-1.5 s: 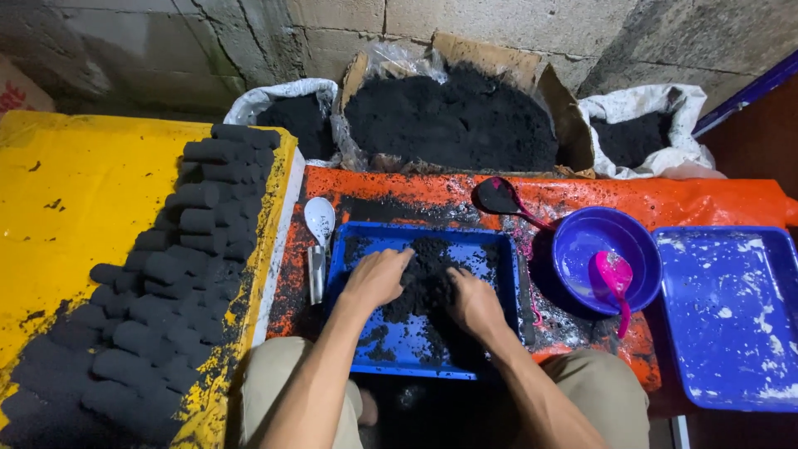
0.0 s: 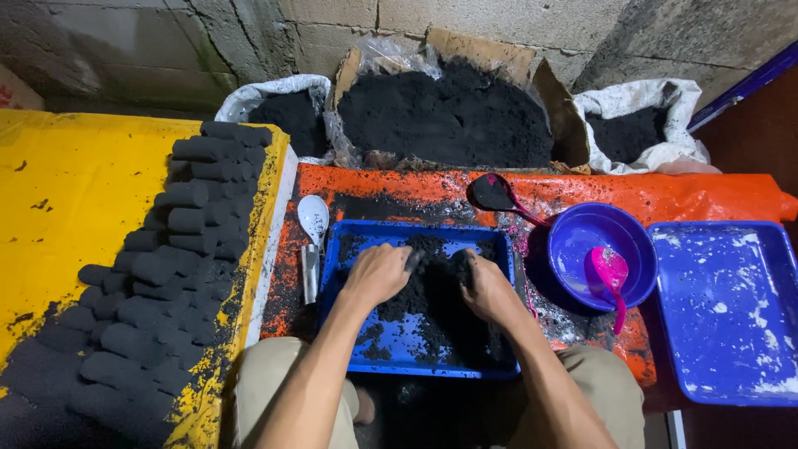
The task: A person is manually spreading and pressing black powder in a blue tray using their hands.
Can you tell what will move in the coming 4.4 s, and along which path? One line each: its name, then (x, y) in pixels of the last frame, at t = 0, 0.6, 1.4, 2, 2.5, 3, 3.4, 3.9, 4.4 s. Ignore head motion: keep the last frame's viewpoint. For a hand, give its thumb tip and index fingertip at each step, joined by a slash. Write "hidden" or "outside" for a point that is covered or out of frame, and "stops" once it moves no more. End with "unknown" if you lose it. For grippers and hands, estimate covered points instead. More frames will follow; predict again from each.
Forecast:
left hand: (399, 272)/(406, 257) (393, 273)/(403, 251) (397, 273)/(408, 247) (403, 267)/(410, 242) (404, 270)/(403, 265) (395, 266)/(398, 262) (396, 267)/(399, 258) (442, 329)/(413, 260) (444, 321)/(450, 289)
right hand: (459, 283)/(459, 264) (466, 265)/(469, 263) (457, 276)/(452, 263) (455, 272)/(447, 262) (464, 270)/(466, 270) (463, 281)/(459, 265) (420, 316)/(425, 261) (446, 294)/(448, 261) (476, 326)/(467, 281)

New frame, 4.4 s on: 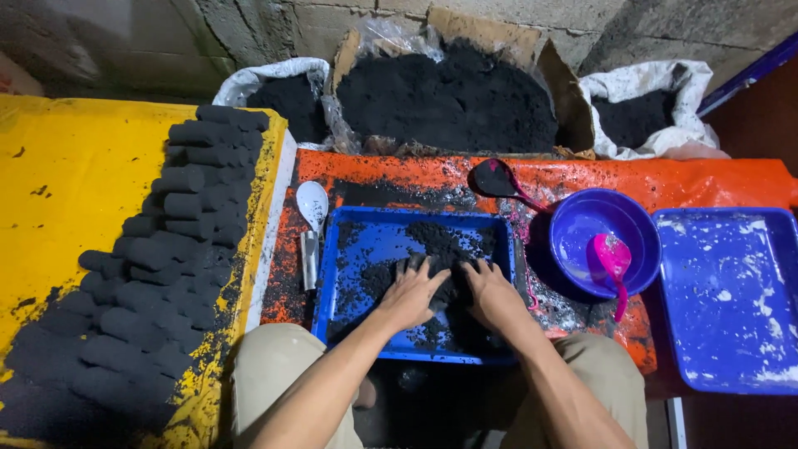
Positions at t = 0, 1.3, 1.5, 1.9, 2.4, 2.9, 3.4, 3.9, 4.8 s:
heap of damp black powder: (436, 277) (432, 273) (433, 274) (432, 273) (433, 271) (430, 271) (432, 272) (431, 273) (415, 273)
left hand: (443, 307)/(449, 274) (395, 266)/(401, 236) (396, 260)/(401, 242) (396, 265)/(405, 233) (403, 259)/(407, 238) (396, 254)/(401, 242) (392, 263)/(402, 235) (395, 252)/(398, 243) (393, 260)/(400, 240)
right hand: (475, 311)/(466, 267) (468, 277)/(466, 252) (468, 264)/(468, 255) (467, 271)/(467, 251) (460, 264)/(462, 248) (467, 268)/(464, 248) (460, 275)/(455, 256) (464, 259)/(465, 256) (413, 316)/(411, 262)

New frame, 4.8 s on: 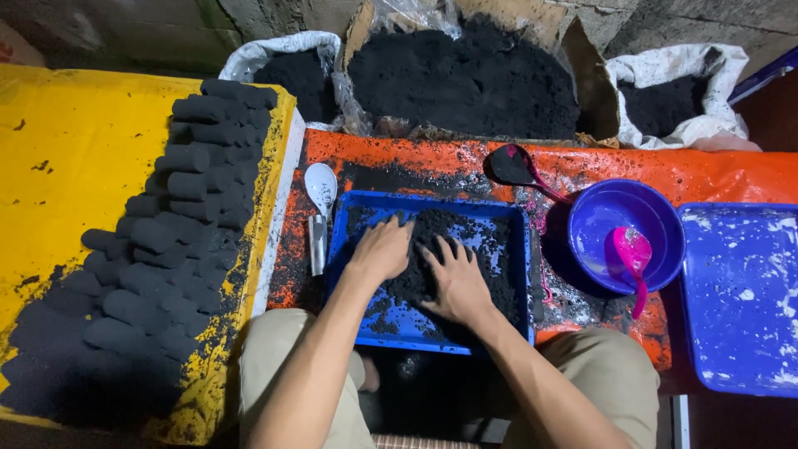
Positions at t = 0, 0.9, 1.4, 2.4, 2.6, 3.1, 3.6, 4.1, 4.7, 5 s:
heap of damp black powder: (426, 262) (448, 268) (442, 264) (442, 258) (442, 258) (441, 259) (441, 258) (431, 260) (453, 266) (453, 261)
left hand: (404, 248)/(412, 227) (426, 283)/(432, 259) (395, 254)/(401, 227) (403, 245)/(406, 232) (407, 242)/(411, 214) (401, 238)/(411, 220) (400, 246)/(409, 218) (409, 285)/(412, 228) (418, 276)/(423, 248) (424, 261)/(423, 230)
right hand: (423, 306)/(422, 250) (472, 293)/(466, 261) (479, 267)/(477, 244) (475, 245)/(476, 233) (471, 249)/(466, 224) (479, 246)/(486, 217) (480, 246)/(480, 238) (436, 289)/(431, 256) (479, 255)/(482, 242) (476, 258)/(476, 230)

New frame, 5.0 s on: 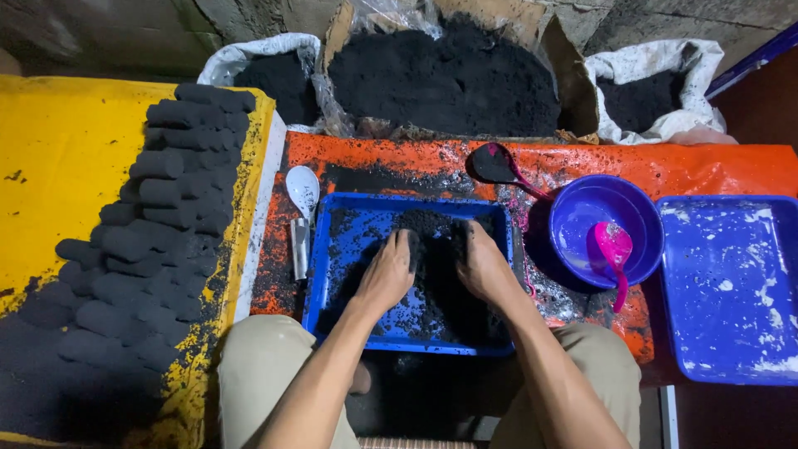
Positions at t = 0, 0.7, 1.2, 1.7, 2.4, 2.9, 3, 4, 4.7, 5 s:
left hand: (405, 261)/(405, 230) (401, 251)/(402, 225) (396, 244)/(399, 232) (420, 294)/(370, 254) (403, 304)/(348, 283) (391, 347)/(376, 267) (395, 341)/(380, 259) (407, 283)/(413, 248) (394, 250)/(404, 220) (392, 248)/(404, 221)
right hand: (456, 257)/(456, 229) (457, 255)/(449, 227) (453, 313)/(477, 252) (425, 320)/(485, 252) (437, 337)/(483, 297) (457, 353)/(480, 273) (453, 347)/(471, 260) (428, 295)/(421, 254) (447, 248)/(449, 223) (443, 240)/(441, 217)

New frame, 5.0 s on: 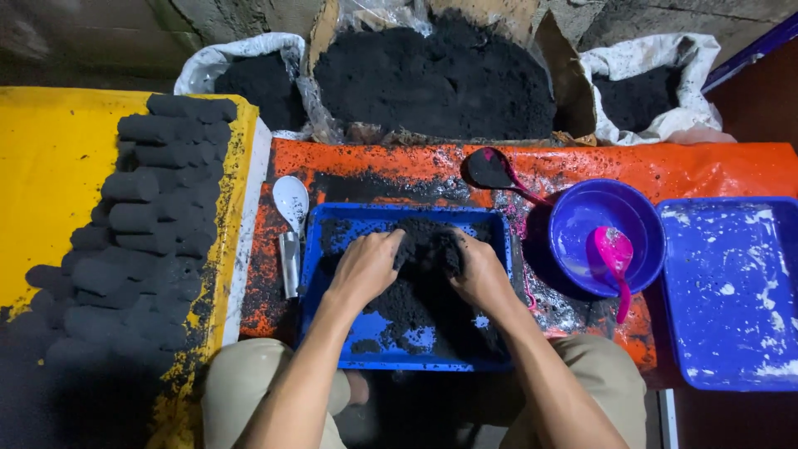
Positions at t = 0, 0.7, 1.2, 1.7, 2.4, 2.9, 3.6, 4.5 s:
left hand: (387, 267)/(399, 238) (380, 256)/(391, 225) (386, 247)/(397, 223) (384, 257)/(391, 224) (375, 247)/(384, 227) (373, 243)/(385, 223) (402, 301)/(377, 234) (442, 298)/(440, 270)
right hand: (441, 259)/(437, 235) (444, 246)/(444, 231) (451, 249)/(450, 237) (461, 253)/(453, 233) (458, 252)/(462, 254) (427, 249)/(432, 227) (431, 273)/(451, 226) (454, 261)/(455, 237)

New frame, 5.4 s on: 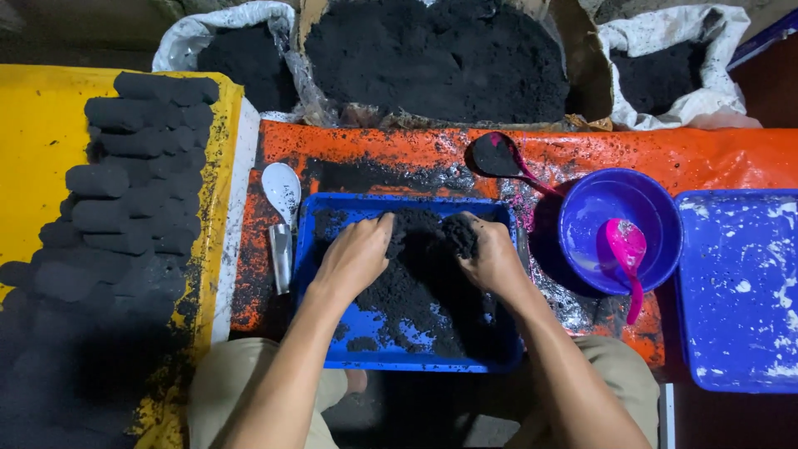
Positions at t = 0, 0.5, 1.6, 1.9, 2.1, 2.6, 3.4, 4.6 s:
heap of damp black powder: (423, 267) (420, 270) (423, 271) (421, 269) (421, 269) (419, 268) (402, 268) (417, 276)
left hand: (377, 263)/(388, 224) (382, 262)/(398, 234) (396, 249)/(401, 230) (382, 249)/(398, 212) (379, 247)/(392, 230) (376, 250)/(388, 219) (370, 242)/(377, 223) (402, 296)/(409, 259)
right hand: (455, 250)/(449, 237) (451, 249)/(445, 231) (451, 249)/(450, 228) (445, 255)/(439, 223) (458, 256)/(453, 231) (456, 254)/(456, 226) (395, 307)/(398, 230) (434, 308)/(425, 268)

